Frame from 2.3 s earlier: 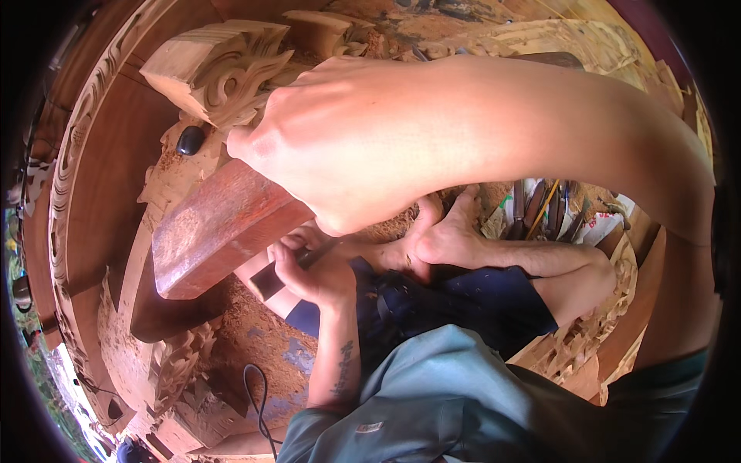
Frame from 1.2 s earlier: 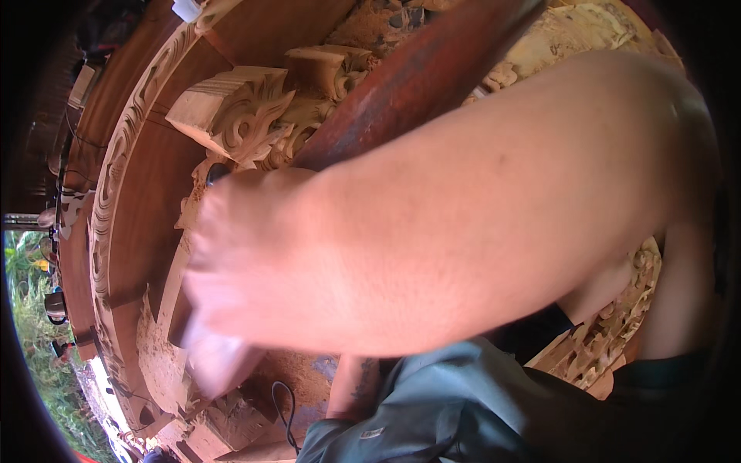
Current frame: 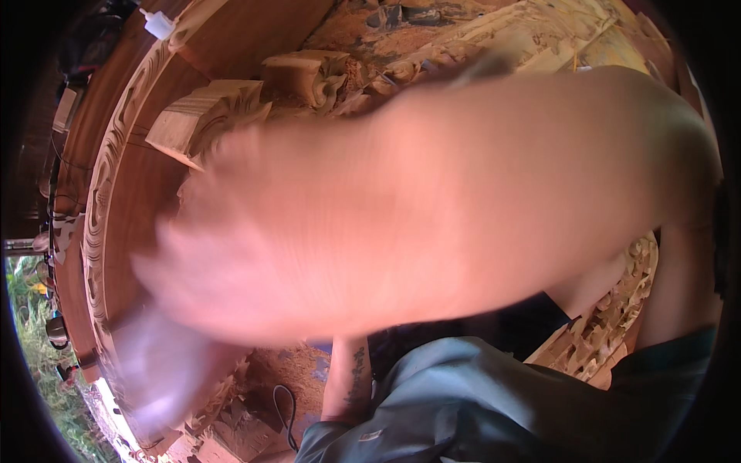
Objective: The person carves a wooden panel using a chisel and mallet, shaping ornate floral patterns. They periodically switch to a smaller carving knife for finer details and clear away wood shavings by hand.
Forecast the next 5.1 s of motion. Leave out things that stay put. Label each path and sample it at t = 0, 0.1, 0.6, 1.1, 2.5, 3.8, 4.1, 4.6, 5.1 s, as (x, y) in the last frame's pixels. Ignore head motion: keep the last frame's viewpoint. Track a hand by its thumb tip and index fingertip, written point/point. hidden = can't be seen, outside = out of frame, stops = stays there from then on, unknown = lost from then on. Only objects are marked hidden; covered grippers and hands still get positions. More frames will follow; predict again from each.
reddish wooden mallet: (191, 353) (396, 124) (560, 214) (554, 237) (609, 185) (555, 178) (566, 140) (595, 196) (456, 139)
large long-handled gouge: hidden hidden (374, 168) (371, 140) stops
flat chisel with reddish-brown handle: hidden hidden (417, 105) (417, 105) (393, 215) (366, 234) (349, 263) (379, 221) (350, 232)
left hand: (317, 256)/(315, 259) (308, 234)/(308, 240) (403, 198)/(413, 182) (383, 142)/(401, 123) (450, 198)/(443, 190) (419, 207)/(399, 216) (407, 243)/(380, 243) (433, 199)/(409, 198) (385, 196)/(370, 208)
right hand: (346, 232)/(304, 193) (350, 224)/(306, 185) (574, 203)/(548, 190) (576, 221)/(546, 210) (577, 225)/(551, 171) (510, 239)/(513, 188) (532, 216)/(534, 131) (535, 267)/(547, 160) (497, 209)/(474, 154)

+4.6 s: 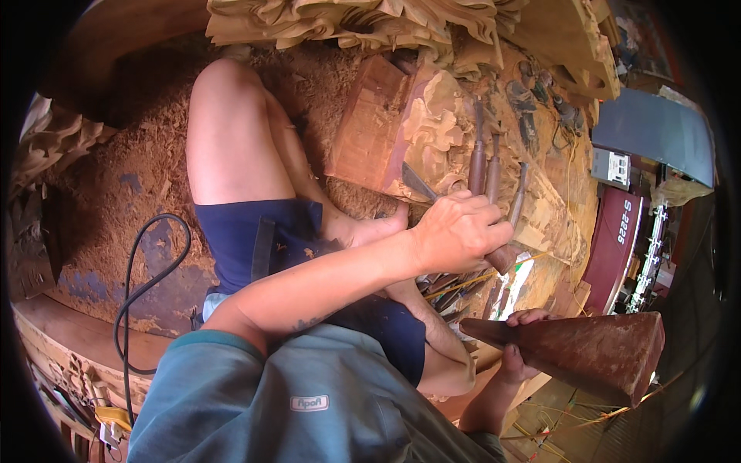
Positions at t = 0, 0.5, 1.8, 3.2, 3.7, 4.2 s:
reddish wooden mallet: (567, 347) (545, 255) (623, 314) (356, 360) (386, 351) (517, 242)
flat chisel with reddish-brown handle: (461, 220) (450, 203) (448, 189) (353, 234) (370, 207) (386, 174)
left hand: (488, 250)/(491, 237) (498, 224)/(483, 215) (494, 197)/(468, 192) (348, 271)/(348, 242) (346, 227)/(355, 181) (394, 110)/(377, 111)
right hand: (502, 347)/(554, 311) (509, 299)/(542, 271) (545, 323)/(579, 288) (374, 382)/(392, 340) (398, 379)/(433, 329) (505, 310)/(501, 242)

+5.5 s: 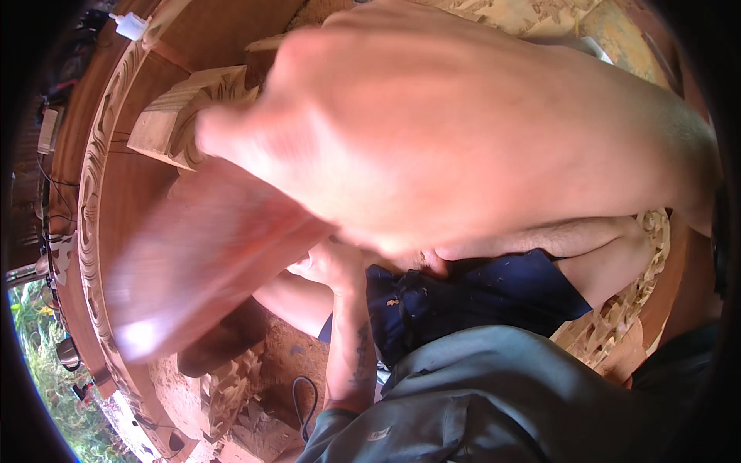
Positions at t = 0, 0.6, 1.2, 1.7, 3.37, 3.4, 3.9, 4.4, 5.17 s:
reddish wooden mallet: (249, 226) (380, 206) (340, 167) (494, 273) (437, 231) (437, 225) (560, 214) (476, 165) (215, 263)
flat chisel with reddish-brown handle: hidden (230, 281) (225, 255) (221, 225) (435, 79) stops
flared chisel with dark handle: hidden hidden hidden hidden (576, 179) (576, 179) (489, 264) (296, 256) (299, 236)
left hand: (318, 216)/(308, 210) (244, 246)/(234, 241) (316, 198)/(310, 195) (248, 195)/(240, 193) (571, 193)/(577, 187) (579, 194)/(584, 188) (540, 278)/(541, 257) (242, 250)/(260, 239) (253, 232)/(266, 223)
right hand: (360, 206)/(299, 166) (439, 222)/(403, 147) (438, 194)/(368, 86) (512, 317)/(497, 268) (465, 281)/(460, 272) (466, 277)/(462, 269) (578, 267)/(569, 242) (539, 240)/(510, 171) (227, 258)/(212, 232)

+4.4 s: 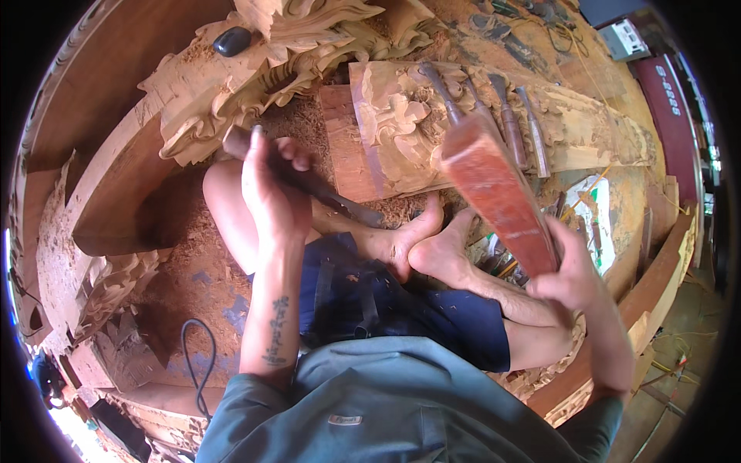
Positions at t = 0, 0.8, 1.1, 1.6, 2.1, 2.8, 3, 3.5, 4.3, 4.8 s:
reddish wooden mallet: (509, 208) (233, 121) (228, 109) (257, 105) (250, 125) (276, 86) (439, 49) (628, 269) (487, 303) (420, 350)
flared chisel with dark handle: (303, 179) (302, 163) (299, 160) (312, 163) (316, 173) (331, 167) (318, 136) (456, 224) (401, 274) (364, 253)
left hand: (250, 134)/(276, 137) (257, 128)/(273, 128) (268, 120)/(272, 126) (289, 119)/(291, 131) (290, 141)/(297, 141) (307, 116)/(322, 140) (332, 111)/(349, 112) (494, 246)/(496, 222) (412, 333)/(427, 331) (350, 299)/(363, 294)
right hand: (530, 288)/(526, 228) (279, 122)/(269, 83) (281, 108)/(289, 76) (354, 115)/(347, 72) (307, 105)/(299, 60) (328, 92)/(305, 36) (492, 147)/(478, 37) (560, 305)/(581, 269) (496, 312)/(518, 275) (429, 357)/(434, 333)

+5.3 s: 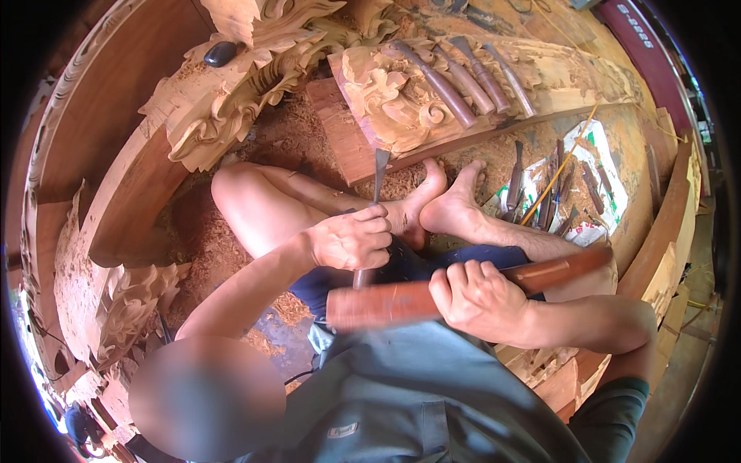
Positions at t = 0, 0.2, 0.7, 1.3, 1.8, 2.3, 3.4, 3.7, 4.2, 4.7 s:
reddish wooden mallet: (446, 294) (448, 309) (438, 318) (493, 245) (641, 168) (633, 167) (635, 169) (638, 176) (617, 129) (620, 172)
flared chisel with dark handle: (373, 222) (373, 221) (372, 217) (341, 146) (458, 125) (456, 118) (456, 118) (450, 120) (444, 135) (473, 192)
left hand: (365, 266)/(382, 256) (364, 265)/(384, 254) (363, 261)/(385, 252) (399, 123)/(376, 135) (508, 109)/(491, 101) (498, 97)/(486, 97) (493, 99)/(483, 98) (484, 100)/(474, 99) (482, 124)/(469, 115) (521, 221)/(521, 200)
right hand: (452, 291)/(453, 278) (453, 301)/(452, 287) (439, 321)/(437, 304) (521, 253)/(544, 216) (602, 214)/(614, 152) (597, 216)/(606, 148) (602, 223)/(608, 147) (603, 233)/(607, 150) (586, 206)/(593, 158) (590, 173)/(584, 153)

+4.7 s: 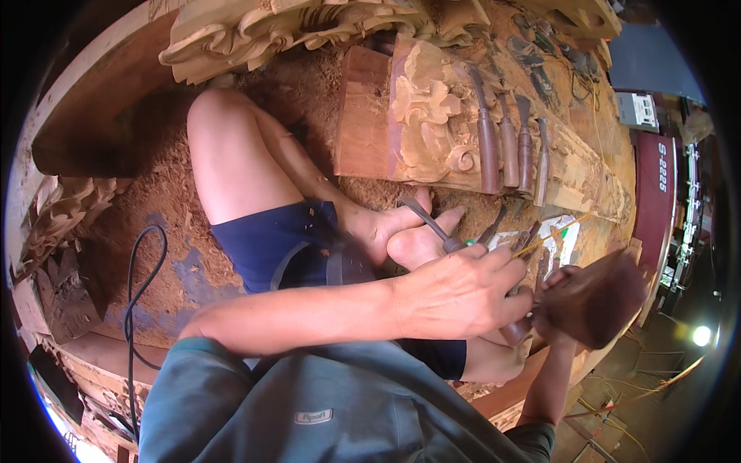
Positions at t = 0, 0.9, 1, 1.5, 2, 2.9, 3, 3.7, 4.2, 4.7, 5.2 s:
reddish wooden mallet: (585, 303) (465, 319) (459, 313) (458, 316) (466, 306) (466, 332) (468, 334) (457, 311) (454, 320) (460, 339) (451, 315)
flared chisel with dark handle: (469, 266) (419, 242) (419, 241) (413, 235) (410, 238) (426, 237) (432, 235) (428, 234) (418, 237) (414, 235) (410, 232)
left hand: (496, 316)/(506, 300) (434, 277)/(443, 271) (435, 276)/(445, 271) (430, 272)/(441, 265) (443, 258)/(455, 245) (452, 268)/(457, 262) (454, 271)/(455, 262) (448, 264)/(452, 260) (439, 268)/(442, 264) (433, 274)/(442, 268) (432, 269)/(435, 265)
right hand: (563, 293)/(564, 266) (472, 294)/(476, 290) (471, 294)/(475, 290) (471, 294)/(475, 291) (472, 292)/(487, 277) (477, 298)/(482, 293) (481, 301)/(486, 296) (476, 289)/(483, 281) (472, 300)/(480, 291) (474, 298)/(478, 295) (472, 291)/(478, 283)

